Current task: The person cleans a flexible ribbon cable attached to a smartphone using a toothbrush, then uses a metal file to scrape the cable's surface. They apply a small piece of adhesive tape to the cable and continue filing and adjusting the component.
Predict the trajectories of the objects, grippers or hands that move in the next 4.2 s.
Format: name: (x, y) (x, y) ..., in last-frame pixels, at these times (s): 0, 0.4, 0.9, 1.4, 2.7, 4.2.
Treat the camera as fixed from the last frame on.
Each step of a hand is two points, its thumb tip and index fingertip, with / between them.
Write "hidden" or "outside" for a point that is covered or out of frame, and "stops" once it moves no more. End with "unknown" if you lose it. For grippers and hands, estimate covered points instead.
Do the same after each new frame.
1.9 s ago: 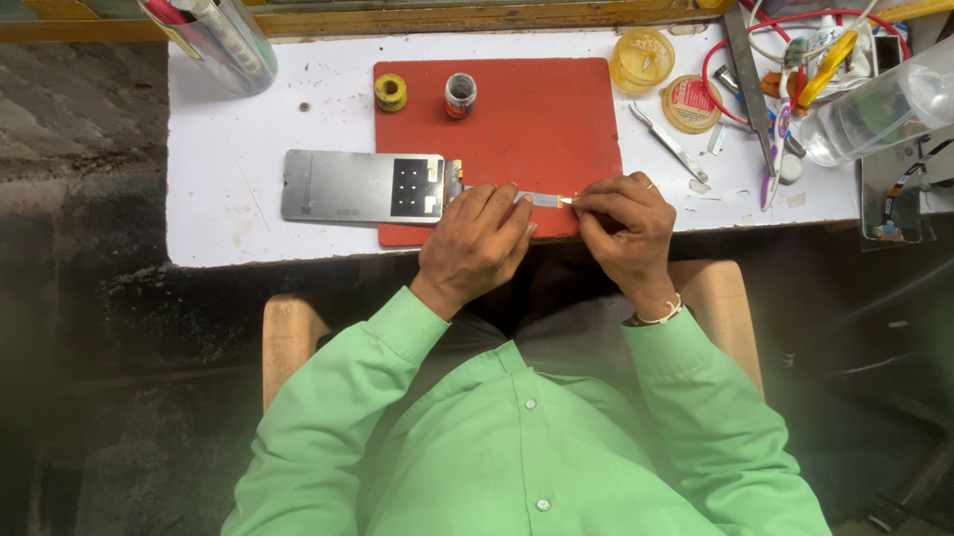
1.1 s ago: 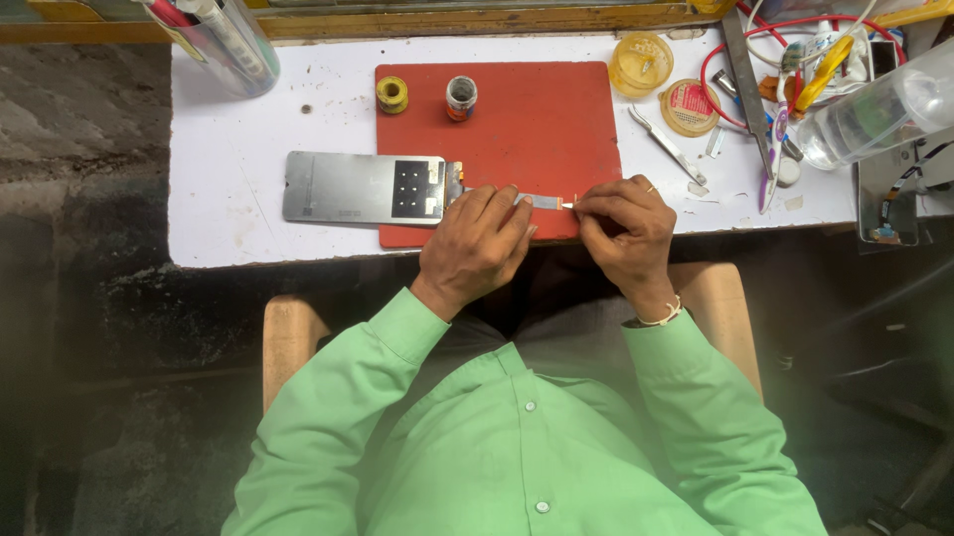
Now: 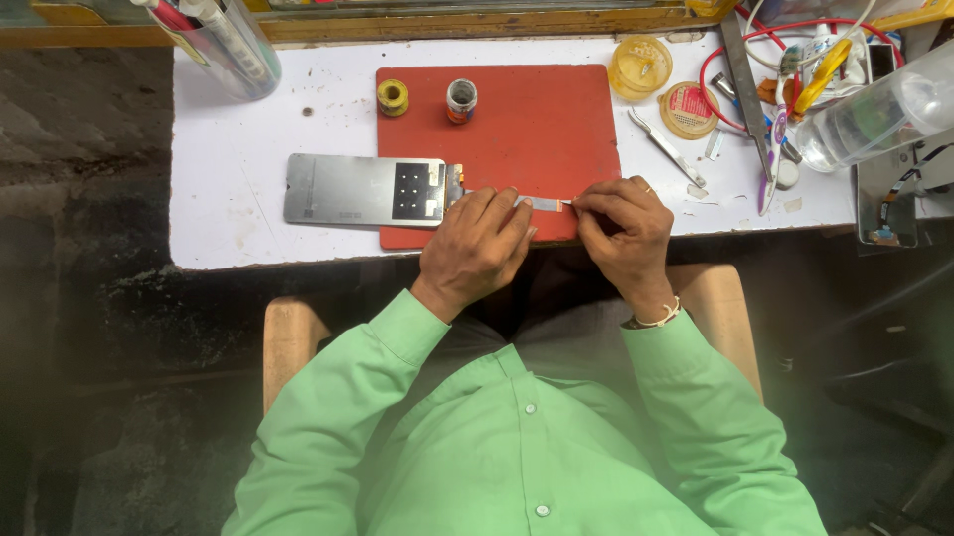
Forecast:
small thin metal blade: (568, 203) (599, 199) (584, 216) (580, 232) (579, 244) (561, 234)
left hand: (529, 230)/(523, 201) (529, 230)/(524, 200) (530, 232)/(525, 202) (537, 248)/(529, 203) (495, 237)/(500, 209) (530, 249)/(542, 229)
right hand: (586, 207)/(579, 201) (613, 204)/(615, 193) (597, 221)/(597, 214) (588, 238)/(592, 231) (590, 254)/(592, 248) (568, 249)/(567, 239)

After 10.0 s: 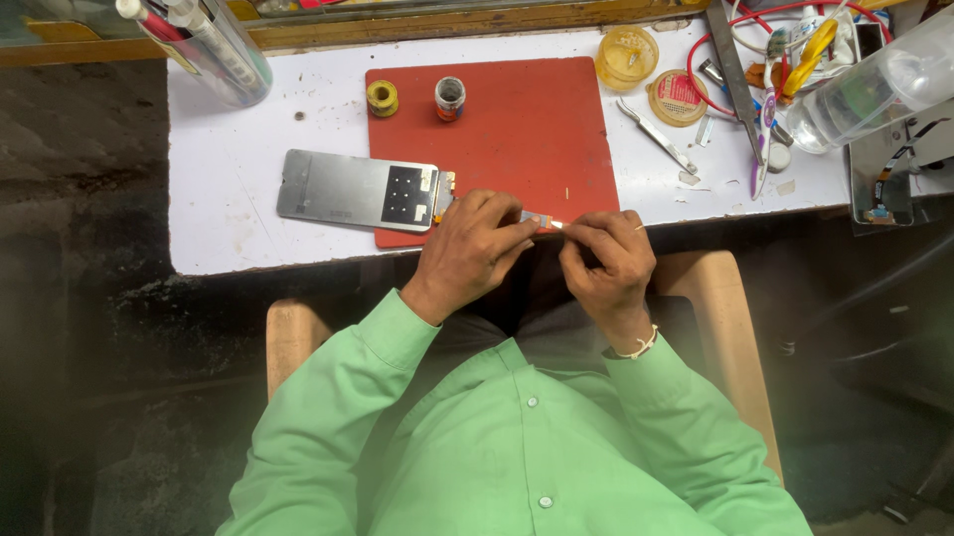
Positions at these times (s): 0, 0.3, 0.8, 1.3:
small thin metal blade: (558, 225) (556, 228) (688, 143) (697, 133)
left hand: (527, 246)/(537, 224) (528, 244)/(537, 224) (528, 249)/(534, 224) (499, 241)/(506, 201)
right hand: (573, 234)/(569, 227) (572, 238)/(568, 230) (692, 144)/(692, 138) (696, 141)/(701, 130)

